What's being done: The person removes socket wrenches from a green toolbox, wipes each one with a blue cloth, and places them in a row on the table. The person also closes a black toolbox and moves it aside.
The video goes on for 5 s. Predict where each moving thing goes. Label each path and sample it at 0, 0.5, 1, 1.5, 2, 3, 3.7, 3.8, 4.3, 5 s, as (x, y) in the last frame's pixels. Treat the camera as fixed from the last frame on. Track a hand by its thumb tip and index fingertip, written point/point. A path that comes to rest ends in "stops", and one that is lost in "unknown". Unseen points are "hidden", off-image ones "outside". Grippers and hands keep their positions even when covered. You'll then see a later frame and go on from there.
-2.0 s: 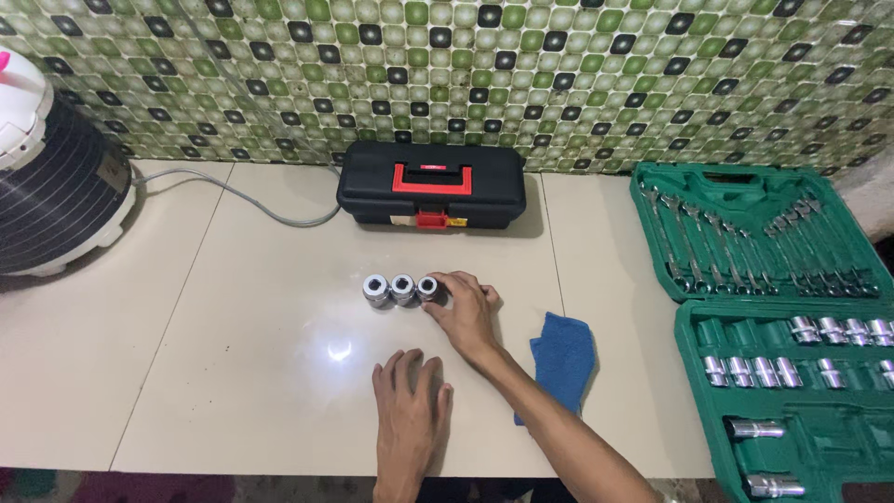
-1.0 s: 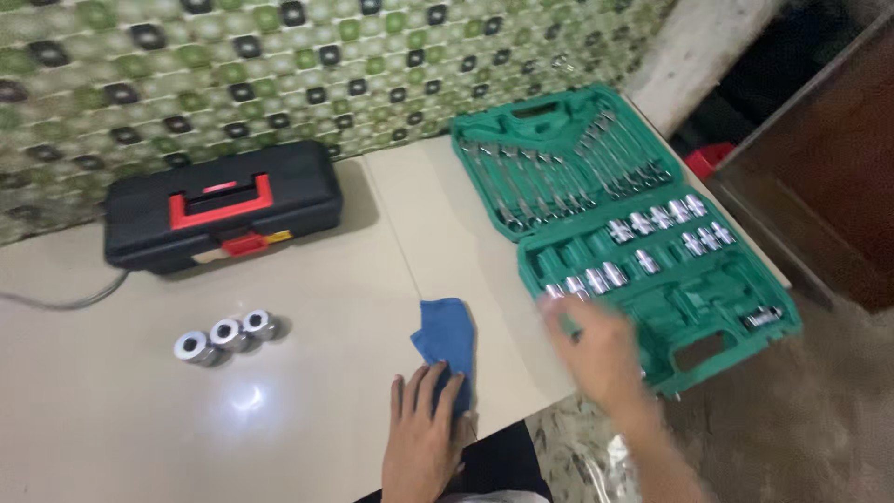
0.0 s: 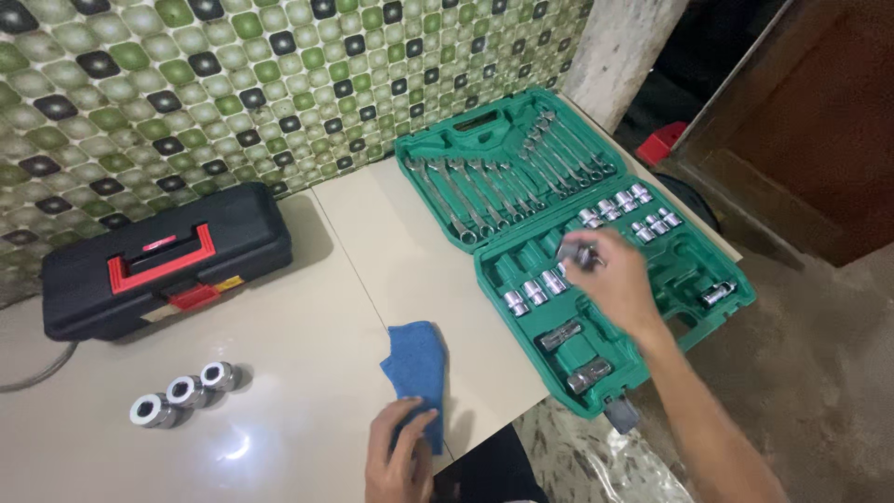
blue cloth: (416, 374) (416, 374) (413, 370) (399, 392) (397, 440) (410, 412) (423, 401) (424, 405) (425, 402) (418, 413)
chrome socket: (577, 254) (436, 405) (364, 397) (349, 414) (376, 429) (383, 429) (380, 427) (379, 434) (388, 428) (407, 444)
left hand: (420, 433)/(429, 408) (444, 417)/(435, 382) (365, 410)/(359, 378) (362, 426)/(350, 390) (390, 446)/(369, 408) (392, 440)/(372, 404) (398, 437)/(373, 396) (395, 440)/(372, 402) (402, 447)/(384, 405) (406, 454)/(406, 420)
right hand: (566, 267)/(567, 241) (448, 427)/(440, 381) (402, 428)/(402, 378) (396, 420)/(396, 397) (412, 420)/(398, 418) (415, 418)/(397, 399) (429, 427)/(428, 392) (425, 435)/(429, 395) (424, 432)/(420, 390) (419, 428)/(403, 395)

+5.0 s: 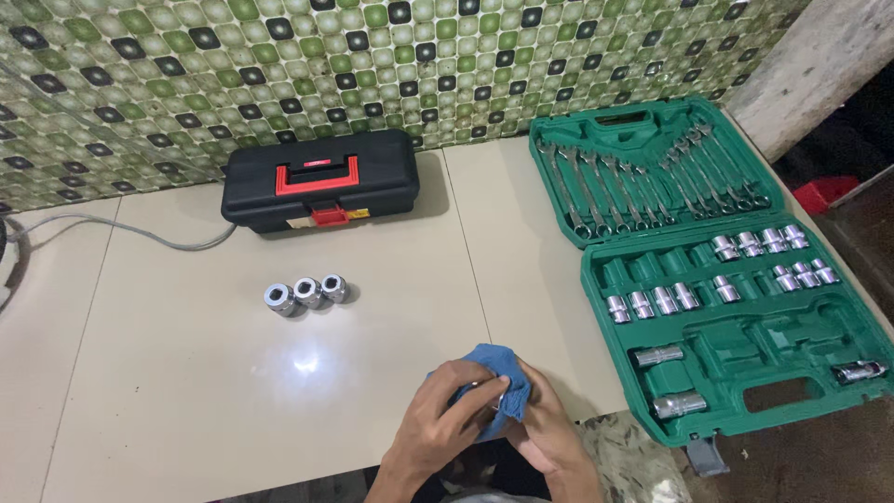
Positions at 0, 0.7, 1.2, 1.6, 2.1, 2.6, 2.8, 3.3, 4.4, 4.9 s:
blue cloth: (500, 381) (502, 400) (480, 383) (484, 408) (482, 393) (482, 393) (482, 393) (482, 393) (511, 393) (509, 384)
chrome socket: (496, 401) (480, 406) (457, 393) (446, 386) (448, 366) (411, 306) (377, 288) (363, 285) stops
left hand: (489, 410)/(504, 379) (488, 423)/(482, 388) (465, 408)/(465, 373) (463, 395)/(451, 360) (448, 383)/(428, 336) (394, 364)/(345, 322) (389, 361)/(351, 327) (385, 361)/(353, 331) (497, 394)/(490, 345) (533, 410)/(528, 357)
right hand: (500, 394)/(489, 361) (494, 410)/(489, 379) (478, 409)/(482, 358) (489, 375)/(491, 344) (454, 392)/(460, 347) (405, 321)/(405, 297) (367, 301)/(368, 278) (356, 299)/(354, 277) (539, 354)/(553, 340) (699, 286)/(705, 278)

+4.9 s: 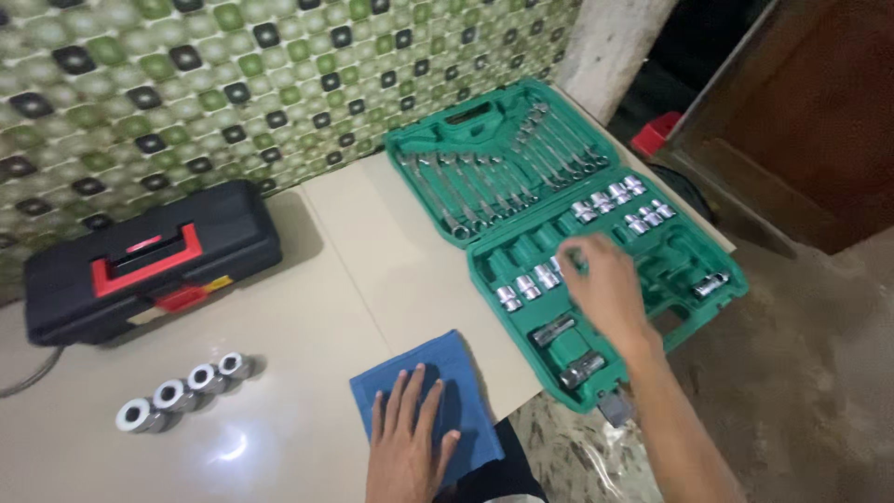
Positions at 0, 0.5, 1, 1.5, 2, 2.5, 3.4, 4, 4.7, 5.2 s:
blue cloth: (427, 411) (427, 411) (427, 411) (427, 411) (405, 443) (404, 441) (432, 411) (428, 434) (428, 456) (432, 460)
chrome socket: (583, 211) (585, 214) (530, 311) (367, 436) (365, 438) (360, 446) (312, 438) (368, 455) (400, 465) (404, 481)
left hand: (455, 433)/(435, 382) (463, 431)/(444, 381) (461, 427)/(453, 379) (378, 450)/(364, 420) (361, 447)/(357, 418) (369, 451)/(358, 422) (324, 451)/(319, 415) (401, 445)/(360, 422) (409, 471)/(396, 440) (410, 486)/(397, 457)
right hand: (562, 265)/(565, 255) (576, 224)/(594, 209) (520, 327)/(526, 302) (404, 430)/(407, 395) (409, 422)/(405, 391) (397, 433)/(386, 414) (443, 405)/(437, 384) (413, 404)/(409, 386) (413, 445)/(396, 408) (425, 458)/(397, 414)

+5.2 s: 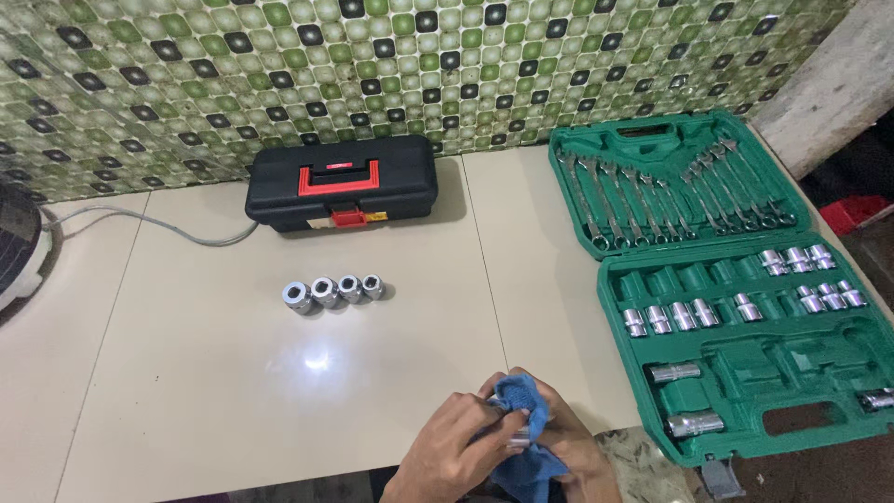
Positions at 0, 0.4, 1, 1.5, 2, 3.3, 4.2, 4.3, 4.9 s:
blue cloth: (525, 436) (512, 406) (502, 395) (471, 416) (483, 391) (483, 391) (471, 408) (502, 394) (507, 381)
chrome socket: (515, 436) (450, 392) (441, 384) (455, 405) (439, 379) (405, 286) (398, 289) stops
left hand: (515, 444)/(519, 412) (465, 409)/(453, 374) (455, 405)/(446, 358) (457, 415)/(444, 399) (447, 392)/(428, 365) (471, 395)/(448, 373) (463, 431)/(465, 415) (488, 428)/(484, 402) (529, 420)/(523, 377)
right hand: (523, 430)/(503, 382) (527, 394)/(511, 369) (516, 388)/(506, 376) (478, 404)/(472, 378) (512, 390)/(526, 343) (400, 297)/(397, 276) (507, 411)/(509, 386) (523, 393)/(526, 384) (771, 318)/(775, 308)

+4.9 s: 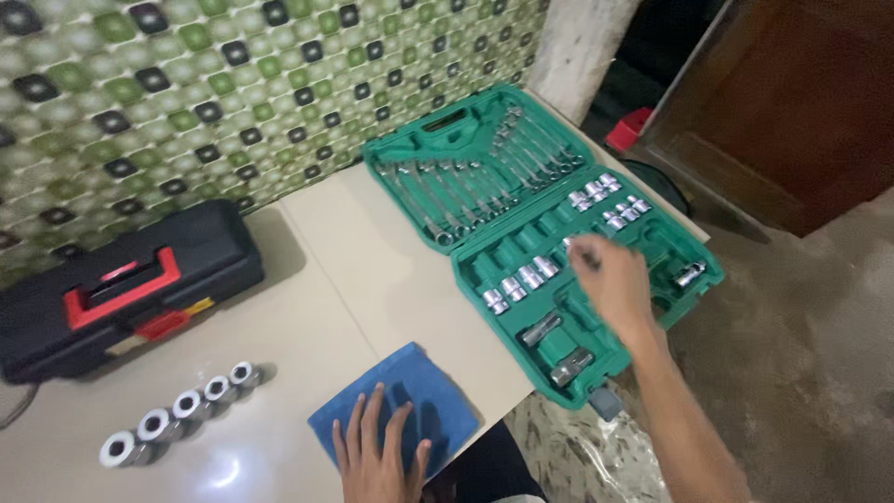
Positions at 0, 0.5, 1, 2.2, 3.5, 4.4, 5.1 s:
blue cloth: (395, 416) (395, 416) (395, 416) (386, 424) (362, 459) (403, 442) (399, 459)
chrome socket: (581, 201) (573, 206) (543, 262) (333, 442) (333, 473) (333, 469) (350, 465)
left hand: (425, 443)/(404, 404) (426, 433)/(406, 406) (428, 430)/(420, 403) (332, 462)/(312, 436) (358, 472)/(321, 453) (353, 474)/(327, 448) (382, 475)/(361, 439)
right hand: (571, 260)/(571, 249) (569, 213)/(582, 199) (543, 274)/(546, 256) (394, 421)/(380, 415) (354, 481)/(349, 465) (408, 423)/(404, 387) (413, 434)/(406, 397)

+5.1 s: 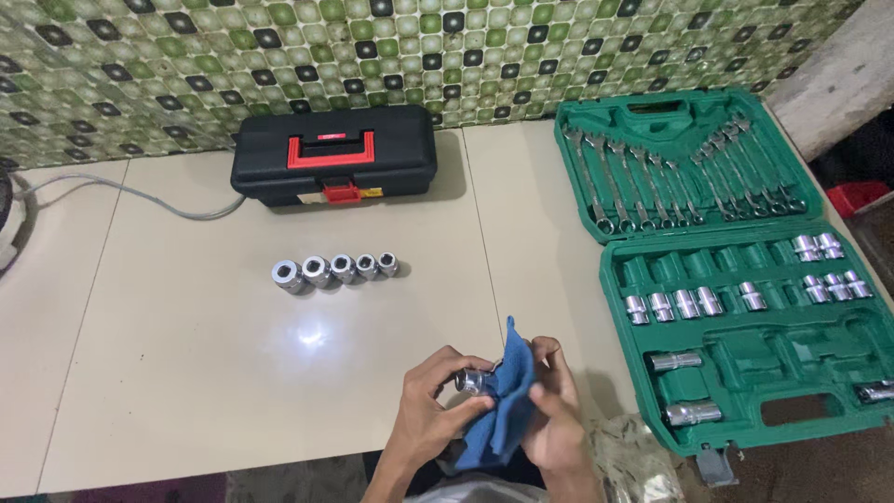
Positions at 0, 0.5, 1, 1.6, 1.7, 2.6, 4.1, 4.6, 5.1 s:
blue cloth: (506, 401) (496, 392) (496, 401) (496, 401) (496, 401) (492, 399) (477, 374) stops
chrome socket: (472, 381) (442, 356) (475, 343) (418, 258) (415, 259) stops
chrome socket: (806, 249) (806, 249) (806, 249) (806, 249) (806, 249) (806, 249) (823, 240) (673, 350) (492, 360)
left hand: (496, 405)/(489, 365) (456, 369)/(448, 336) (472, 379)/(441, 318) (468, 382)/(465, 342) (468, 382)/(464, 342) (446, 367)/(453, 336) (490, 393)/(492, 361) (558, 406)/(571, 368) (489, 375)/(482, 348)
right hand: (539, 385)/(538, 350) (519, 357)/(531, 331) (464, 356)/(469, 326) (410, 269)/(409, 250) (408, 270)/(408, 250) (512, 386)/(516, 345) (809, 245)/(833, 233) (657, 367)/(670, 339) (512, 373)/(515, 347)

